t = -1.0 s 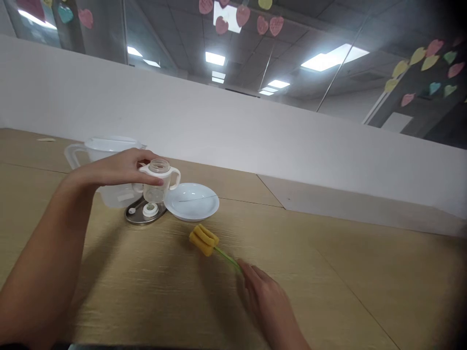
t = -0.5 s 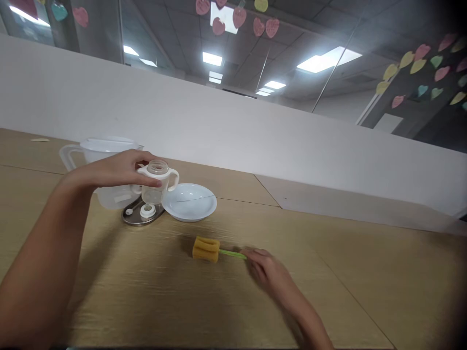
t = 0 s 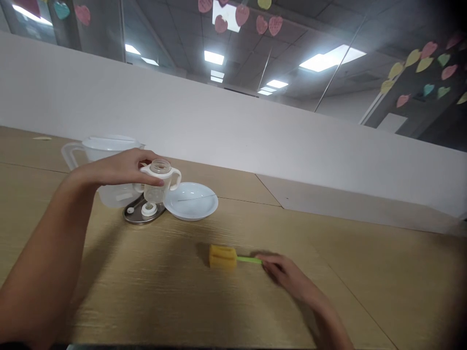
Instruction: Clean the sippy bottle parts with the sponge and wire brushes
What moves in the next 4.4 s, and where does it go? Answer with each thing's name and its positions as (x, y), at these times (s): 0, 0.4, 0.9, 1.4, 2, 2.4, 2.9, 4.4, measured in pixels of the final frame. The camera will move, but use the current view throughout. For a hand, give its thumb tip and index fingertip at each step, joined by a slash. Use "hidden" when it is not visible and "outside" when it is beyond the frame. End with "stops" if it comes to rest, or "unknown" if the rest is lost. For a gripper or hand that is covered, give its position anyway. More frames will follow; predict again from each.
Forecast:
clear sippy bottle with white handles: (157, 182) (156, 182) (156, 182) (154, 181) (155, 182) (156, 183) (164, 184) (166, 178)
yellow sponge brush with green handle: (242, 260) (194, 278) (186, 269) (202, 250) (175, 276) (199, 250) (220, 202) (204, 237)
left hand: (165, 180)/(168, 167) (165, 180)/(169, 166) (164, 180)/(170, 165) (164, 181)/(168, 168) (163, 183)/(171, 168) (163, 183)/(171, 169) (167, 194)/(178, 174) (172, 189)/(178, 169)
right hand: (263, 262)/(254, 269) (233, 284)/(212, 274) (214, 302)/(198, 276) (214, 288)/(203, 264) (199, 311)/(186, 286) (225, 278)/(211, 262) (236, 217)/(230, 215) (221, 232)/(222, 243)

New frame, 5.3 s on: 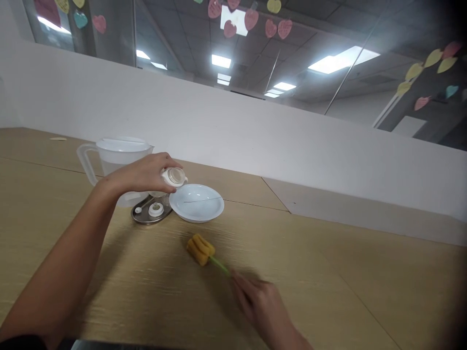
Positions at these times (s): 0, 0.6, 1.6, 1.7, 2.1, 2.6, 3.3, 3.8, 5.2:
clear sippy bottle with white handles: (171, 178) (171, 180) (171, 182) (171, 179) (173, 182) (173, 182) (175, 185) (174, 185) (192, 186)
yellow sponge brush with green handle: (216, 262) (252, 206) (259, 208) (261, 210) (187, 264) (248, 245) (199, 298) (258, 207) (228, 203)
left hand: (177, 189)/(183, 171) (177, 189)/(183, 171) (177, 190)/(182, 173) (177, 189)/(181, 173) (179, 192)/(183, 176) (177, 193)/(183, 176) (179, 195)/(186, 183) (178, 196)/(185, 181) (195, 190)/(208, 180)
right hand: (236, 286)/(224, 274) (260, 213)/(260, 215) (271, 217)/(267, 216) (274, 221)/(271, 222) (216, 293)/(202, 281) (260, 269)/(254, 265) (228, 320)/(211, 312) (270, 212)/(269, 213) (241, 210)/(239, 222)

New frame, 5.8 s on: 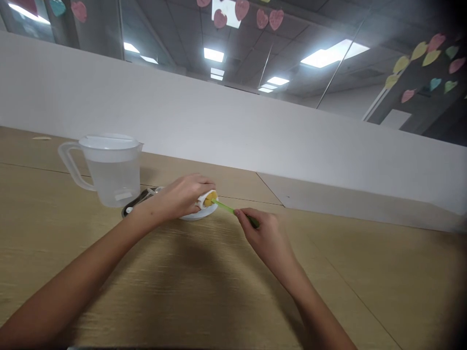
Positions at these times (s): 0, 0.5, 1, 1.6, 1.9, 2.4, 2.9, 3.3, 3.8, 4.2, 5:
clear sippy bottle with white handles: (202, 200) (208, 208) (202, 211) (199, 221) (188, 233) (181, 232) (166, 231) (165, 230) (165, 233) (141, 215) (185, 240)
yellow sponge brush with green handle: (225, 206) (225, 213) (235, 222) (235, 232) (229, 239) (209, 229) (159, 205) (154, 201) (196, 182) (186, 273) (234, 221)
left hand: (200, 201)/(214, 196) (207, 212)/(221, 205) (203, 214)/(215, 207) (201, 228)/(213, 218) (187, 239)/(204, 227) (179, 244)/(191, 225) (168, 238)/(171, 213) (169, 226)/(171, 204) (169, 239)/(172, 217) (145, 214)/(142, 200) (192, 244)/(192, 223)
right hand: (239, 210)/(239, 227) (239, 215)/(239, 232) (264, 234)/(258, 243) (265, 244)/(262, 254) (259, 245)/(267, 266) (240, 225)/(248, 247) (191, 193)/(203, 193) (185, 189)/(194, 188) (230, 168)/(245, 179) (212, 283)/(205, 288) (251, 232)/(245, 240)

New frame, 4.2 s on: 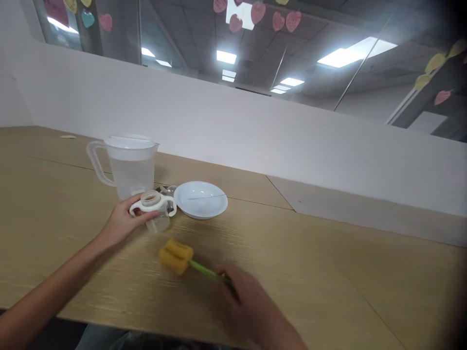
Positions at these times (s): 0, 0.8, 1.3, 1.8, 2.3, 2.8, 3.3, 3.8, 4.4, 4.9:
clear sippy bottle with white handles: (155, 211) (195, 238) (199, 236) stops
yellow sponge brush with green handle: (199, 267) (246, 221) (228, 198) (237, 198) (236, 214) (234, 223) stops
thin wire straw brush: hidden (205, 198) (205, 198) (205, 198) (205, 198) (205, 198) (205, 197) (245, 164) (241, 161) (236, 162)
clear weighted straw with round disc: (150, 199) (150, 199) (150, 199) (156, 195) (160, 192) (162, 175) (198, 160) (198, 171) (204, 174) (203, 174)
left hand: (160, 210)/(157, 197) (203, 242)/(203, 222) (195, 225)/(190, 199) (159, 195)/(160, 197) (157, 195)/(161, 196) (162, 172)/(164, 170) (201, 157)/(201, 156) (203, 166)/(206, 166) (205, 169)/(210, 170) (206, 168)/(209, 170)
right hand: (221, 281)/(214, 285) (261, 234)/(255, 242) (242, 211)/(237, 216) (247, 210)/(238, 213) (245, 222)/(240, 217) (238, 222)/(235, 226) (223, 193)/(228, 196) (257, 161)/(249, 163) (263, 164)/(253, 164) (261, 166)/(253, 162)

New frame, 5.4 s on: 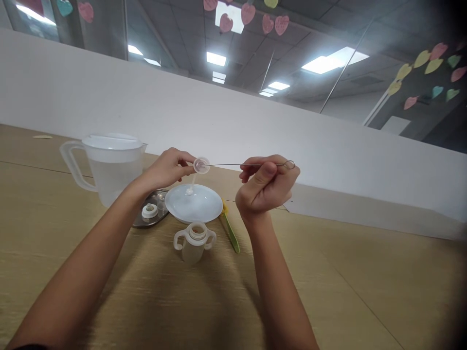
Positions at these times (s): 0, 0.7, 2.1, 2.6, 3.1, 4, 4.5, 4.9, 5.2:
thin wire straw brush: (245, 164) (243, 152) (215, 165) (254, 169) (271, 162) (301, 159) (286, 163) (285, 171) (292, 173)
clear weighted straw with round disc: (196, 175) (198, 173) (205, 176) (225, 190) (216, 186) (192, 197) (200, 199) (204, 186) (211, 202)
left hand: (199, 170)/(203, 171) (205, 168)/(207, 169) (211, 173)/(209, 180) (230, 187)/(229, 194) (222, 183)/(219, 192) (192, 197)/(189, 197) (200, 199)/(201, 203) (207, 184)/(207, 189) (212, 197)/(214, 199)
right hand: (268, 165)/(257, 161) (269, 149)/(253, 148) (223, 152)/(222, 157) (269, 141)/(265, 155) (319, 130)/(304, 149) (356, 133)/(352, 143) (332, 133)/(327, 144) (339, 134)/(332, 146) (348, 133)/(341, 147)

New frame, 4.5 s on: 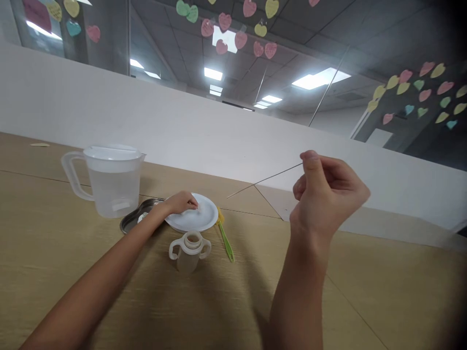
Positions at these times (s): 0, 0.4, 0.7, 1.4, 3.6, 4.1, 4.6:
thin wire straw brush: (269, 178) (266, 185) (271, 187) (271, 189) (190, 216) (190, 216) hidden
clear weighted straw with round disc: (196, 208) (199, 196) (205, 211) (205, 221) (192, 251) stops
white screw collar with clear spout: (142, 219) (142, 219) (142, 219) (142, 219) (210, 195) (215, 199) (213, 201)
left hand: (196, 208)/(197, 212) (202, 194)/(202, 198) (207, 206)/(208, 208) (205, 219)/(206, 223) (199, 187)/(196, 192) (195, 191)/(188, 196) (208, 190)/(209, 197)
right hand: (306, 153)/(303, 161) (310, 154)/(306, 164) (316, 154)/(312, 165) (313, 152)/(303, 164) (194, 206)/(200, 197) (199, 218)/(203, 197) (200, 212)/(201, 196)

